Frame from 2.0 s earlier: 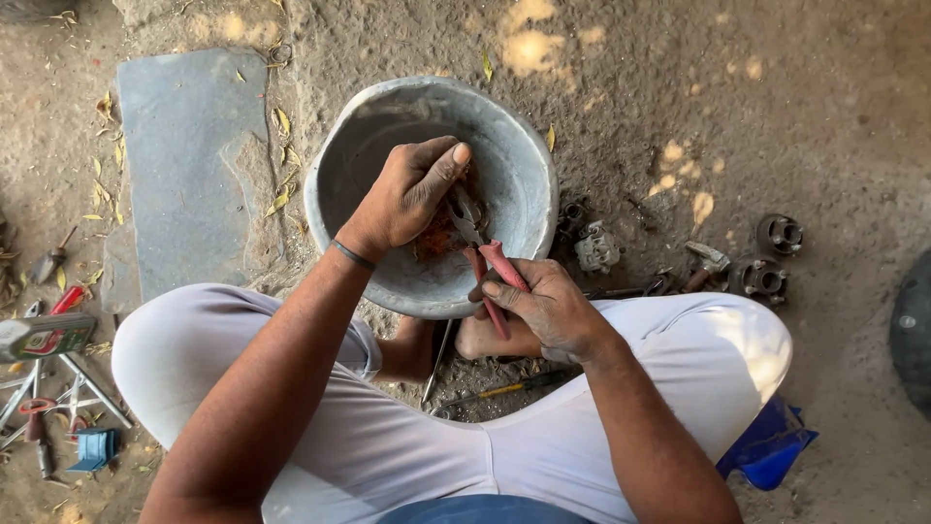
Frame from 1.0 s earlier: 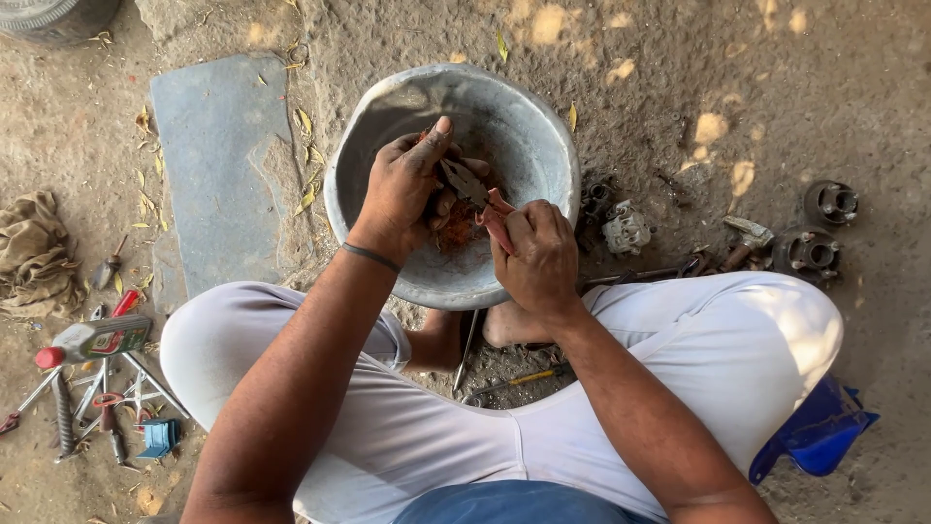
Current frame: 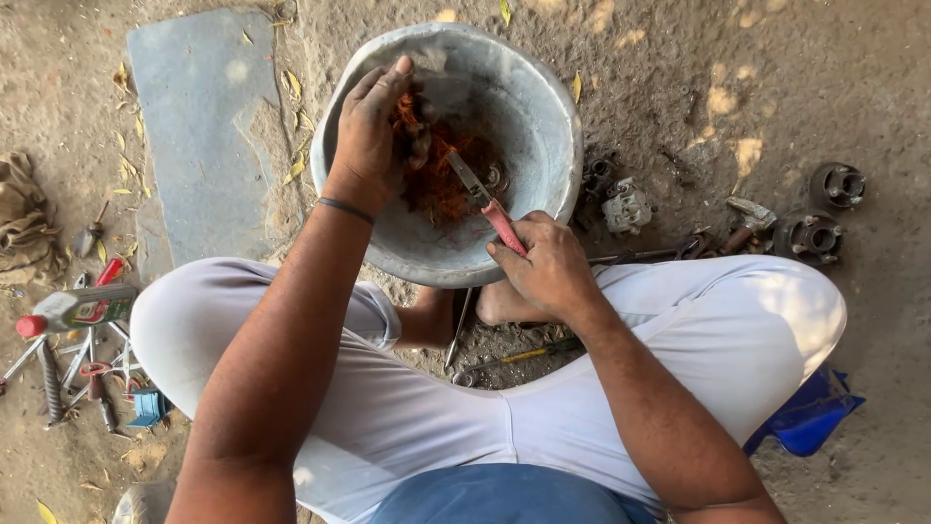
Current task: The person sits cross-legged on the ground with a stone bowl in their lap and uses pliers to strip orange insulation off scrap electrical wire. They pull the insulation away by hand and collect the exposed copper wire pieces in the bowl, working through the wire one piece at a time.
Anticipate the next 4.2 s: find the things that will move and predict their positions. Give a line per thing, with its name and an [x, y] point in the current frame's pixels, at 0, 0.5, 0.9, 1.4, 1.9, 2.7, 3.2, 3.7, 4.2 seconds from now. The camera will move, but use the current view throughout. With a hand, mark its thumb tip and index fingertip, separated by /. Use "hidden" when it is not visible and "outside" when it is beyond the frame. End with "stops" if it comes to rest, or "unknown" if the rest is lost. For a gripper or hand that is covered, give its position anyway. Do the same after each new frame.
red-handled pliers: [490, 208] [493, 211] [473, 210] [456, 209] [488, 195] [488, 170] [480, 204] [471, 202] [467, 192]
orange copper wire coil: [407, 116] [434, 115] [403, 103] [414, 119] [420, 100] [414, 132] [428, 136] [421, 119] [421, 99]
left hand: [400, 57]/[413, 73] [445, 92]/[453, 98] [375, 56]/[417, 76] [378, 78]/[448, 97] [400, 53]/[439, 65] [415, 84]/[432, 115] [467, 153]/[437, 108] [404, 78]/[456, 98] [390, 68]/[417, 63]
right hand: [490, 250]/[503, 244] [498, 251]/[504, 250] [493, 254]/[477, 252] [490, 250]/[454, 243] [495, 249]/[489, 217] [502, 213]/[513, 187] [480, 241]/[499, 250] [502, 244]/[487, 271] [476, 239]/[467, 244]

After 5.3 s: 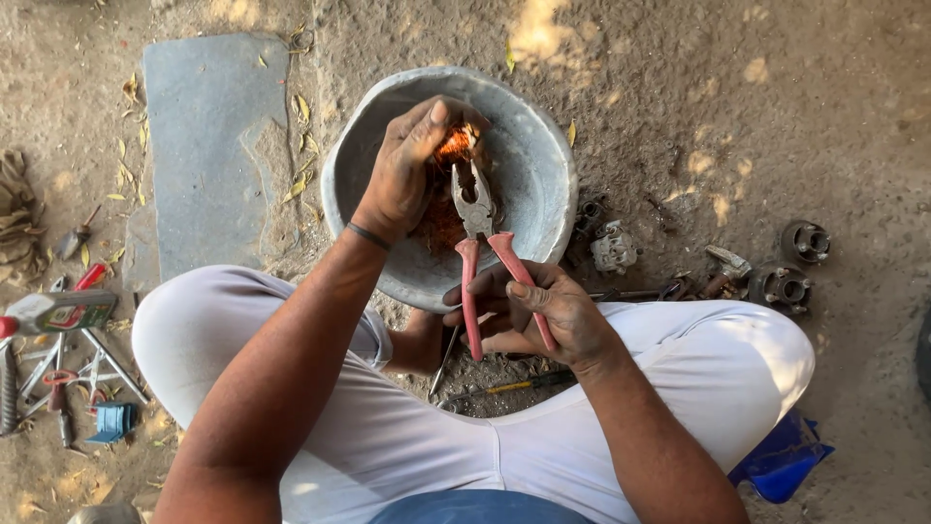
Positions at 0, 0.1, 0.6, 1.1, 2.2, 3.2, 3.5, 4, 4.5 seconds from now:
red-handled pliers: [482, 239] [486, 234] [485, 238] [470, 221] [478, 240] [497, 233] [477, 252] [480, 220] [482, 224]
orange copper wire coil: [455, 144] [461, 152] [448, 151] [438, 146] [462, 149] [466, 153] [454, 159] [437, 172] [448, 158]
left hand: [441, 109]/[481, 124] [451, 122]/[491, 136] [476, 145]/[493, 138] [459, 133]/[466, 126] [453, 113]/[493, 132] [459, 131]/[493, 133] [469, 157]/[491, 151] [423, 145]/[440, 157] [456, 134]/[449, 135]
right hand: [520, 281]/[478, 266] [527, 278]/[475, 261] [501, 281]/[469, 258] [463, 252]/[470, 247] [496, 294]/[463, 252] [526, 270]/[486, 250] [463, 297]/[468, 301] [494, 226]/[513, 228] [470, 268]/[490, 263]

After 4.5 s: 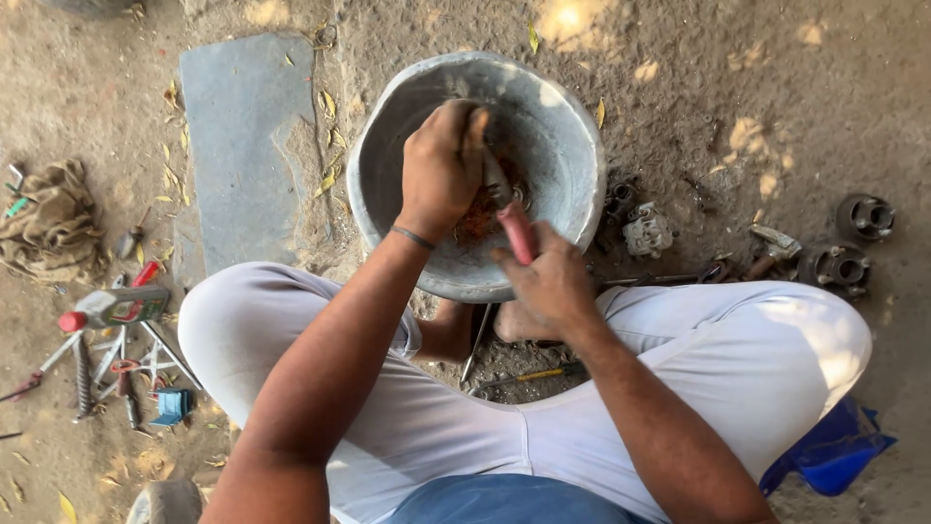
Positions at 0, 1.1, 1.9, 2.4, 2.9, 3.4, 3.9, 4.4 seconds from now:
red-handled pliers: [508, 208] [541, 221] [522, 233] [508, 262] [525, 220] [542, 214] [530, 236] [513, 249]
orange copper wire coil: [470, 143] [470, 136] [474, 151] [491, 159] [481, 142] [475, 143] [483, 169] [483, 158]
left hand: [477, 117]/[470, 119] [492, 120]/[483, 138] [516, 151]/[472, 171] [467, 107]/[520, 161] [478, 81]/[505, 123] [522, 137]/[485, 149] [525, 154]/[484, 165] [475, 97]/[510, 142]
right hand: [496, 254]/[517, 248] [548, 271]/[547, 235] [528, 265]/[537, 252] [532, 293]/[510, 332] [519, 263]/[504, 245] [536, 254]/[535, 223] [532, 274]/[549, 257] [513, 285]/[500, 288]

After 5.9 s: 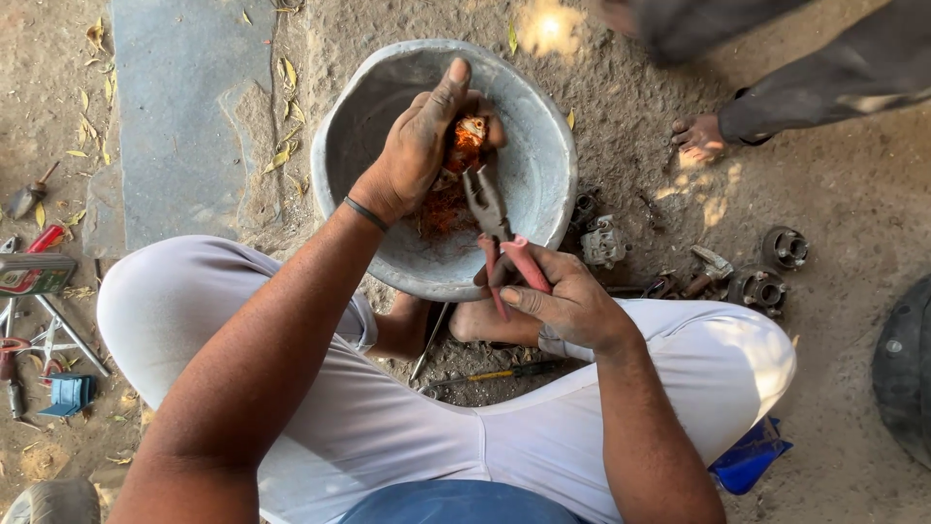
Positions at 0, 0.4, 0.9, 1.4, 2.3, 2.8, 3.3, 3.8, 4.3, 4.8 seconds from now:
red-handled pliers: [500, 240] [501, 239] [499, 238] [479, 232] [490, 199] [486, 224] [497, 236] [475, 212] [499, 203] [490, 216]
orange copper wire coil: [465, 143] [478, 158] [479, 163] [470, 165] [447, 157] [460, 141] [477, 167] [466, 138] [452, 164] [456, 132]
left hand: [448, 68]/[496, 142] [487, 103]/[504, 168] [499, 125]/[497, 167] [501, 138]/[488, 135] [464, 111]/[461, 143] [452, 84]/[463, 133] [502, 143]/[473, 171] [487, 131]/[468, 133] [466, 124]/[470, 155] [443, 83]/[449, 130]
right hand: [507, 294]/[490, 259] [519, 288]/[494, 290] [521, 268]/[492, 270] [460, 271]/[468, 267] [489, 221]/[517, 205] [482, 263]/[496, 254] [515, 262]/[488, 255] [461, 239]/[476, 245] [497, 212]/[528, 209] [486, 245]/[496, 227]

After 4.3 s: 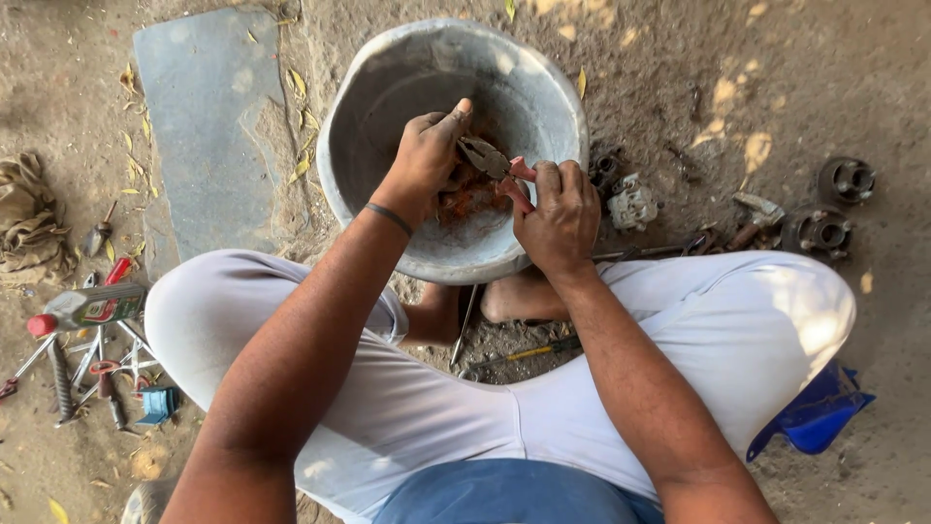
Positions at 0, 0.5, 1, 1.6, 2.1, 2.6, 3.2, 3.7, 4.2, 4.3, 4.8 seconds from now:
red-handled pliers: [509, 175] [498, 189] [505, 207] [491, 177] [505, 167] [492, 181] [492, 211] [505, 212] [494, 210] [494, 207] [484, 212]
orange copper wire coil: [455, 143] [447, 108] [472, 127] [447, 108] [443, 121] [436, 119] [413, 116] [451, 143] [438, 128] [438, 124] [458, 115]
left hand: [462, 99]/[473, 130] [423, 60]/[442, 108] [476, 100]/[465, 144] [464, 87]/[450, 113] [459, 80]/[465, 92] [455, 82]/[452, 112] [415, 51]/[426, 73] [464, 153]/[478, 135] [459, 106]/[455, 101] [440, 75]/[467, 90] [451, 102]/[508, 94]
right hand: [508, 184]/[539, 176] [496, 219]/[505, 199] [529, 231]/[498, 222] [493, 196]/[503, 198] [508, 182]/[537, 173] [490, 220]/[519, 206] [515, 260]/[529, 233] [514, 249]/[518, 259] [516, 244]/[496, 253] [521, 248]/[495, 250] [532, 266]/[480, 240]

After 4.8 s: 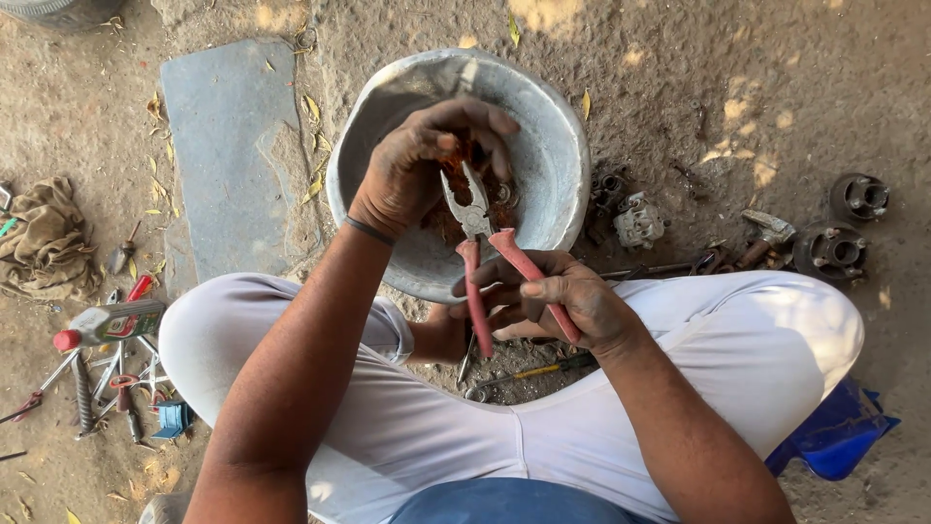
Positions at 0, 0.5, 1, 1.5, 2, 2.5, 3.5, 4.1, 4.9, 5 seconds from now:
red-handled pliers: [483, 239] [483, 237] [487, 214] [468, 214] [479, 229] [489, 235] [485, 221] [482, 234] [498, 224] [503, 225]
orange copper wire coil: [455, 150] [449, 142] [464, 148] [441, 144] [449, 129] [449, 149] [457, 145] [417, 123] [463, 141] [466, 146]
left hand: [447, 139]/[504, 128] [450, 142]/[487, 146] [457, 105]/[466, 119] [434, 104]/[447, 114] [420, 105]/[454, 98] [432, 122]/[478, 166] [455, 103]/[462, 121] [392, 74]/[425, 85] [460, 115]/[486, 142] [465, 126]/[487, 153]
right hand: [529, 292]/[480, 265] [511, 260]/[491, 281] [479, 251]/[486, 223] [465, 260]/[481, 240] [506, 282]/[477, 264] [526, 271]/[497, 286] [480, 266]/[494, 265] [483, 289]/[504, 296] [520, 270]/[496, 263] [524, 268]/[500, 265]

